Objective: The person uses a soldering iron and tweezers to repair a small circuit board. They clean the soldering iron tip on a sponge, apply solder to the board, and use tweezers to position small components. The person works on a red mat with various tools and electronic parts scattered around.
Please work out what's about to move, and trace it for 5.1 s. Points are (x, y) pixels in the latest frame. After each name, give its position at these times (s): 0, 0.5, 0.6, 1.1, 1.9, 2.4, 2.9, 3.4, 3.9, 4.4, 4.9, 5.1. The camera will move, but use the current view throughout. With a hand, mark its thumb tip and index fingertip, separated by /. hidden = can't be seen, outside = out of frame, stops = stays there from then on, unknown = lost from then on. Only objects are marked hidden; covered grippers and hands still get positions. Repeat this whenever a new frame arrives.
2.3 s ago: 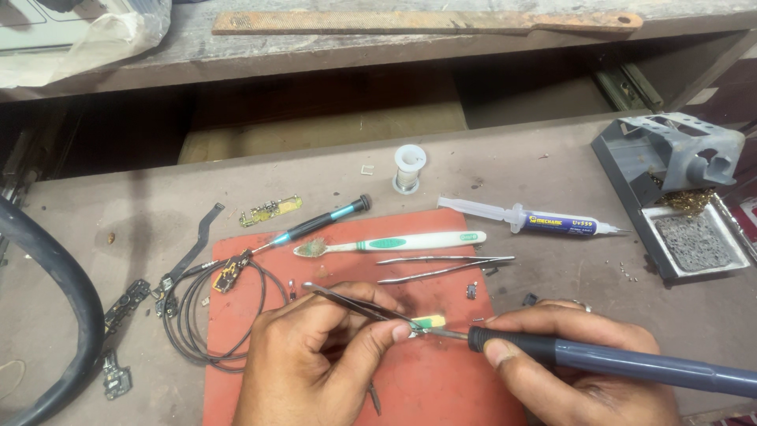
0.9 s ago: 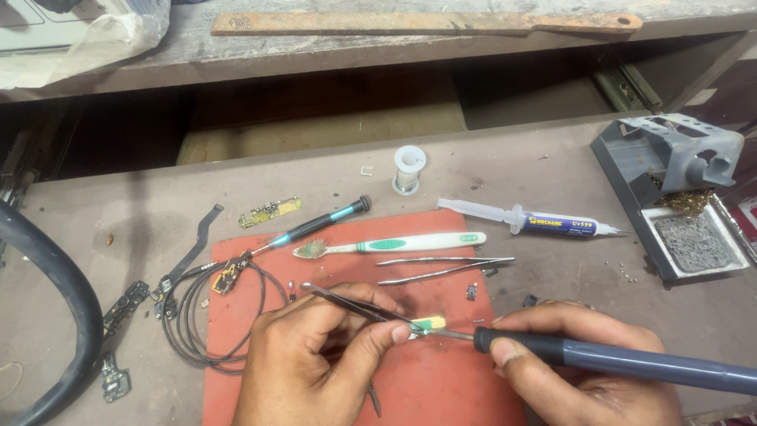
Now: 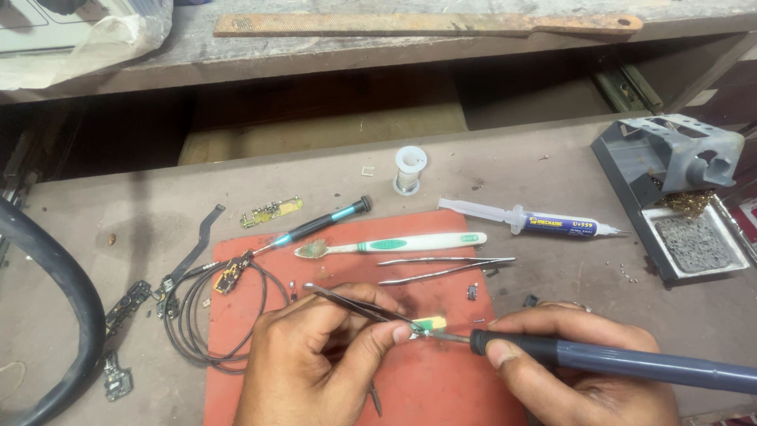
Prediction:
dark metal tweezers: (361, 306) (359, 306) (360, 306) (358, 306) (355, 299) (369, 313) (387, 309) (380, 315) (378, 309) stops
left hand: (394, 330)/(391, 313) (395, 327)/(390, 313) (396, 329)/(390, 312) (393, 329)/(388, 310) (389, 328)/(385, 306) (407, 326)/(403, 301) (417, 318)/(416, 299) (415, 323)/(412, 302) stops
right hand: (504, 358)/(504, 337) (502, 354)/(507, 335) (503, 355)/(508, 335) (510, 346)/(512, 331) (509, 343)/(511, 326) (514, 337)/(517, 323) (514, 338)/(517, 324) (514, 336)/(516, 322) (513, 344)/(515, 325) stops

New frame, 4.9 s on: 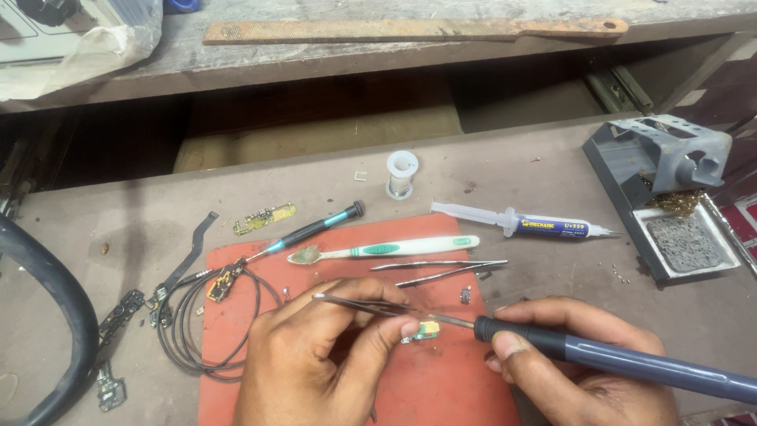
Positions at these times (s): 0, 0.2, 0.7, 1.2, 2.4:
blue-handled soldering iron: (595, 356) (594, 355) (600, 342) (600, 341) (585, 366)
dark metal tweezers: (365, 305) (367, 309) (368, 314) (369, 309) (355, 326)
left hand: (401, 319)/(400, 310) (404, 322)/(403, 308) (406, 322)/(404, 304) (402, 318)/(396, 299) (388, 339)/(384, 319)
right hand: (507, 348)/(510, 325) (507, 346)/(510, 326) (512, 319)/(512, 320) (513, 320)/(514, 321) (499, 366)/(494, 340)

